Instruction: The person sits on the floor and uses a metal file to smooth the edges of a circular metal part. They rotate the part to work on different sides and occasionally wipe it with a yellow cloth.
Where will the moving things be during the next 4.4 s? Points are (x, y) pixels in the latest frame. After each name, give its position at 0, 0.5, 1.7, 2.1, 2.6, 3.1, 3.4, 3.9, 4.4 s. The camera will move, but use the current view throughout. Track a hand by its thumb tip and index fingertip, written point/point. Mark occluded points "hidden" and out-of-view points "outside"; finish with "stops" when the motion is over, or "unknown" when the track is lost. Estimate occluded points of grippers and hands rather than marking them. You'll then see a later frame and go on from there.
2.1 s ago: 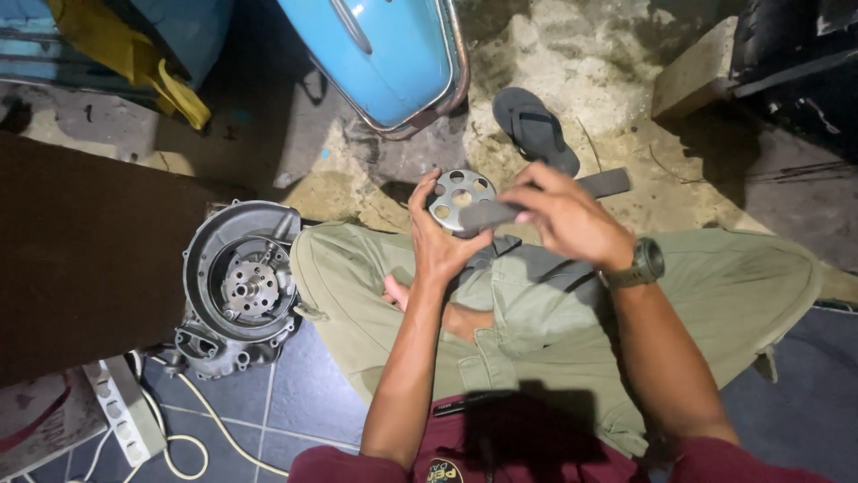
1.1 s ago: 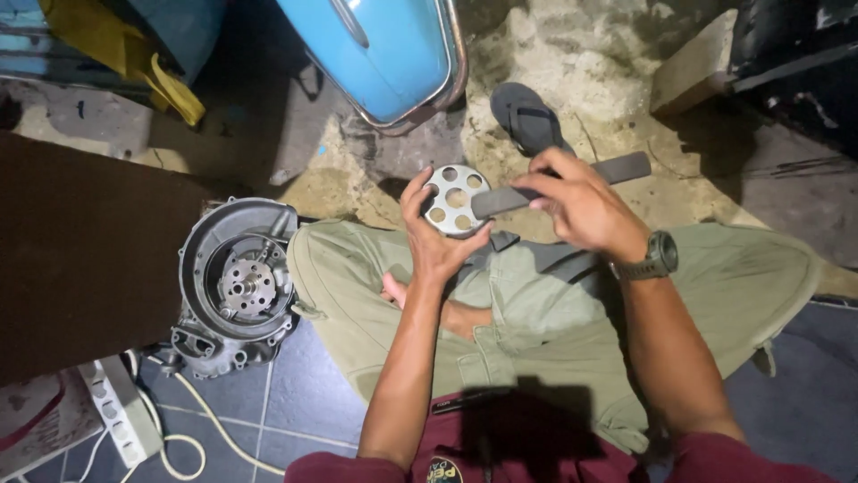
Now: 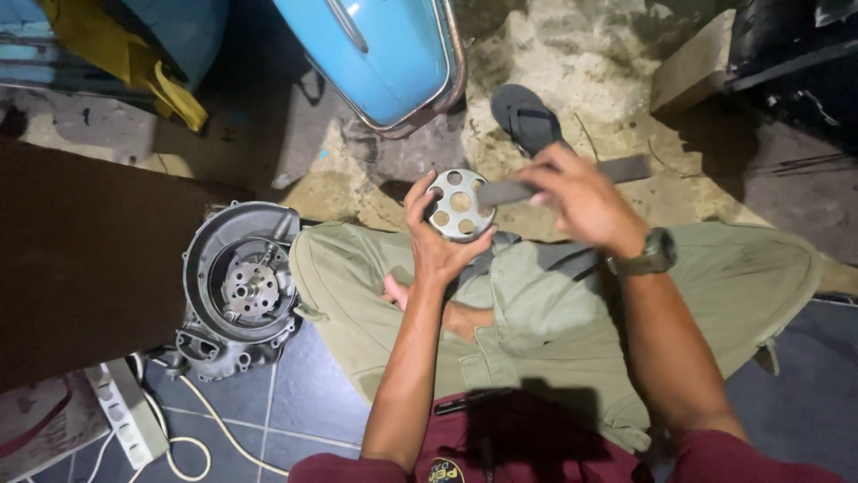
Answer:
round perforated metal part: (460, 204) (462, 204) (442, 212) (378, 222) (295, 227) (158, 177) (97, 133) (86, 119) (90, 84)
flat metal file: (563, 181) (556, 176) (494, 193) (464, 191) (448, 200) hidden hidden hidden hidden
yellow cloth bag: (113, 43) (113, 43) (113, 43) (113, 43) (113, 43) (113, 43) outside outside outside
left hand: (494, 226)/(434, 193) (498, 234)/(424, 195) (399, 201)/(432, 192) (324, 223)/(366, 173) (235, 241)/(276, 181) (92, 190)/(127, 147) (44, 137)/(66, 100) (25, 106)/(80, 105) (37, 57)/(109, 80)
right hand: (537, 204)/(520, 178) (538, 187)/(524, 164) (496, 202)/(482, 175) (468, 202)/(464, 182) (456, 218)/(456, 190) (178, 137)/(177, 120) outside (62, 38)/(58, 36) (61, 68)/(69, 91)

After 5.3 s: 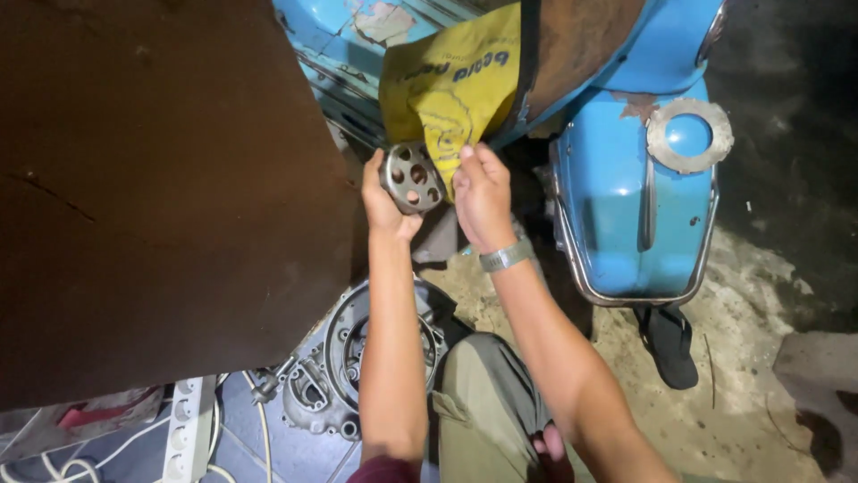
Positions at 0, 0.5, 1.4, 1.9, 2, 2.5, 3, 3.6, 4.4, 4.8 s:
round perforated metal part: (413, 178) (406, 189) (430, 184) (418, 190) (417, 191) (422, 185) (416, 181) (415, 249) (416, 268) (416, 271)
yellow cloth bag: (450, 86) (430, 88) (439, 86) (431, 90) (428, 91) (426, 89) (419, 84) (400, 119) (400, 95) (414, 28)
left hand: (376, 146)/(402, 148) (381, 146)/(405, 158) (407, 149)/(428, 167) (393, 151)/(419, 164) (394, 148)/(421, 159) (405, 142)/(422, 164) (390, 151)/(412, 168) (373, 218)/(406, 210) (377, 239)/(412, 231) (378, 254)/(417, 230)
right hand: (464, 151)/(460, 143) (421, 178)/(417, 195) (451, 152)/(446, 162) (435, 168)/(440, 190) (435, 163)/(439, 189) (425, 150)/(422, 144) (425, 123)/(424, 116) (451, 93)/(466, 100) (434, 20)/(434, 40) outside

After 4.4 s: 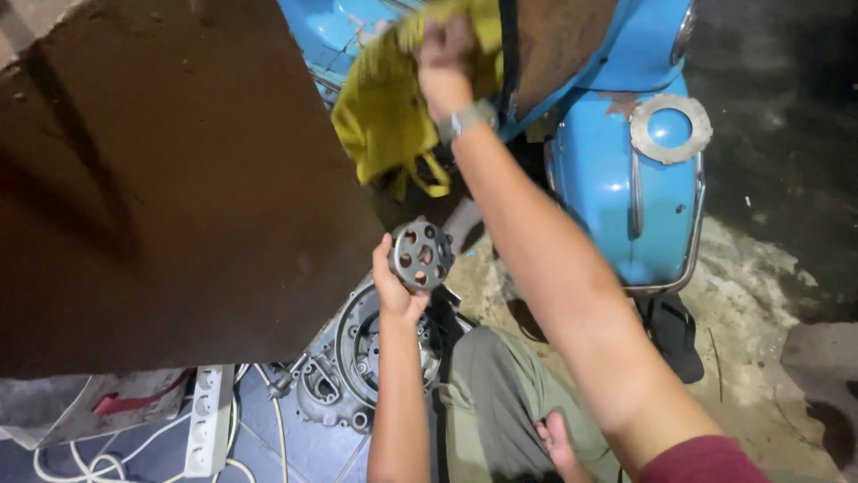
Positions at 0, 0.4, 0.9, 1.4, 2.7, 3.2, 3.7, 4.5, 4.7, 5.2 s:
round perforated metal part: (421, 255) (421, 257) (424, 270) (542, 326) (563, 310) (625, 347) (626, 348) (642, 355) (644, 355) (630, 349)
flat metal file: hidden hidden hidden (617, 346) (631, 355) (739, 369) (693, 367) (703, 365) (688, 376) (710, 367)
yellow cloth bag: (402, 94) (413, 32) (430, 77) stops
left hand: (384, 228)/(417, 221) (385, 241)/(421, 219) (380, 252)/(417, 230) (496, 290)/(550, 279) (522, 291)/(552, 280) (578, 316)/(637, 305) (591, 318)/(638, 308) (608, 313)/(653, 316) (615, 324)/(647, 323) (585, 328)/(616, 338)
right hand: (431, 24)/(432, 42) outside (411, 122)/(427, 135) (665, 346)/(652, 340) (643, 372)/(644, 349) (735, 387)/(743, 359) (705, 381)/(705, 357) (728, 374)/(712, 352) (715, 386)/(697, 362) (734, 377)/(717, 352)

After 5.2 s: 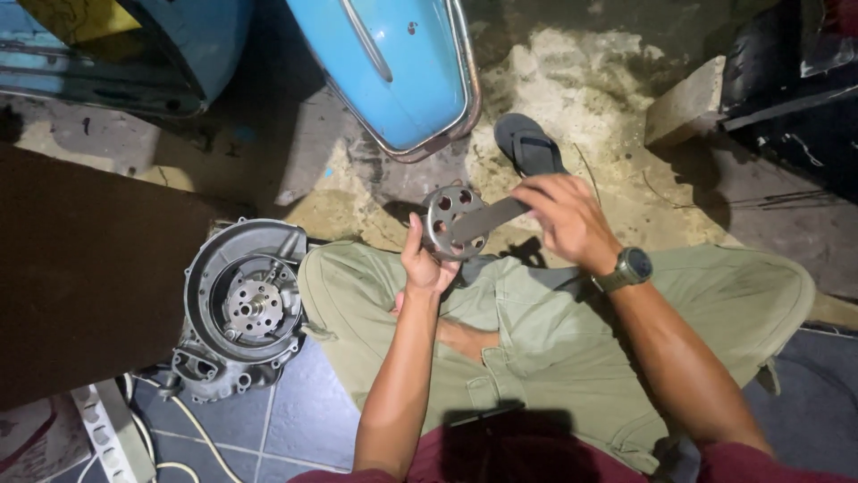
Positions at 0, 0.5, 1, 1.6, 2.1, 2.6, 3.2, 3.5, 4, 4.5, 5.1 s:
round perforated metal part: (456, 223) (454, 223) (452, 220) (456, 221) (455, 222) (451, 224) (446, 227) (446, 225) (446, 223) (439, 222) (437, 219)
flat metal file: (511, 209) (511, 210) (496, 222) (498, 224) (496, 224) (512, 211) (498, 223) (501, 220) (514, 206) (511, 213) (518, 204)
left hand: (408, 223)/(440, 218) (407, 215)/(444, 213) (402, 204)/(446, 210) (418, 217)/(442, 206) (401, 213)/(449, 220) (401, 218)/(446, 207) (397, 215)/(449, 194) (396, 214)/(443, 196) (393, 202)/(438, 193) stops
right hand: (529, 210)/(512, 192) (525, 214)/(514, 195) (509, 227)/(496, 207) (508, 233)/(492, 211) (510, 228)/(494, 208) (526, 215)/(512, 197) (517, 224)/(499, 210) (518, 223)/(503, 207) (535, 208)/(520, 191) (531, 216)/(516, 201) (536, 207)/(520, 190)

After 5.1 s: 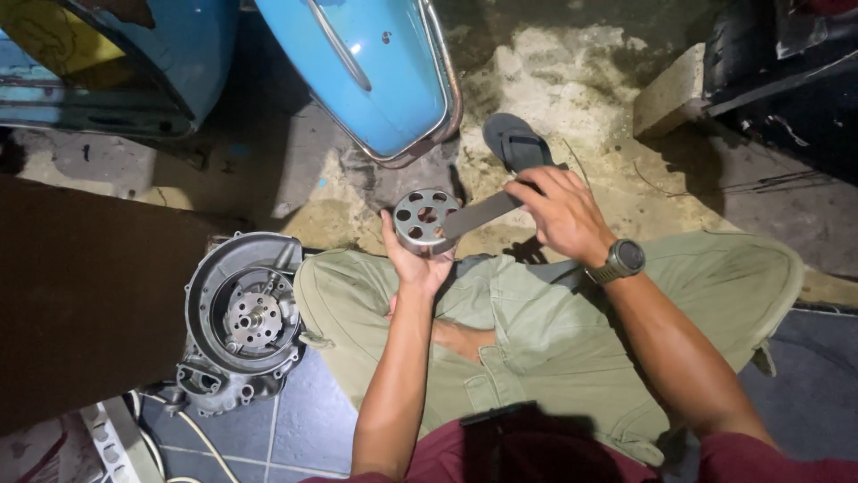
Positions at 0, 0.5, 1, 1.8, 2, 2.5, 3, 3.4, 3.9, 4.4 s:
flat metal file: (507, 201) (498, 212) (489, 212) (501, 202) (492, 212) (498, 207) (523, 187) (494, 206) (492, 207) (516, 187)
left hand: (381, 206)/(424, 196) (383, 212)/(428, 201) (384, 216)/(427, 198) (381, 219)/(422, 202) (385, 218)/(425, 199) (381, 219)/(426, 204) (381, 219)/(420, 202) (402, 222)/(405, 207) (407, 224)/(406, 212) (398, 223)/(402, 202)
right hand: (524, 203)/(508, 187) (516, 212)/(500, 196) (505, 213)/(492, 196) (511, 207)/(500, 190) (504, 217)/(492, 198) (510, 211)/(496, 193) (524, 200)/(514, 175) (507, 210)/(495, 194) (508, 208)/(493, 192) (528, 194)/(517, 173)

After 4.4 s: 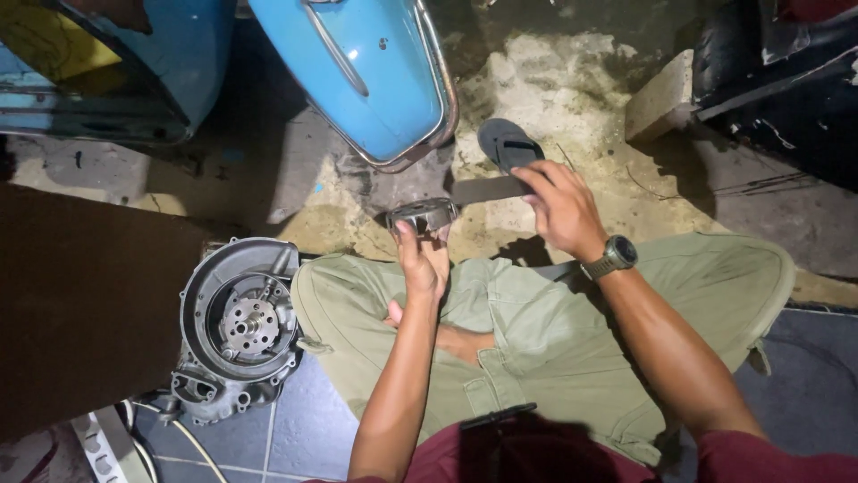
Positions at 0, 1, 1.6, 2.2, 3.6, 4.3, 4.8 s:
flat metal file: (515, 186) (489, 214) (489, 212) (498, 209) (496, 207) (517, 191) (498, 204)
left hand: (397, 223)/(401, 203) (416, 225)/(412, 211) (413, 228)/(412, 208) (422, 225)/(409, 205) (418, 227)/(395, 202) (394, 225)/(387, 194) (378, 222)/(392, 194)
right hand: (526, 194)/(516, 173) (502, 216)/(487, 198) (502, 217)/(487, 198) (513, 212)/(500, 194) (503, 213)/(490, 193) (523, 202)/(513, 178) (508, 210)/(496, 191)

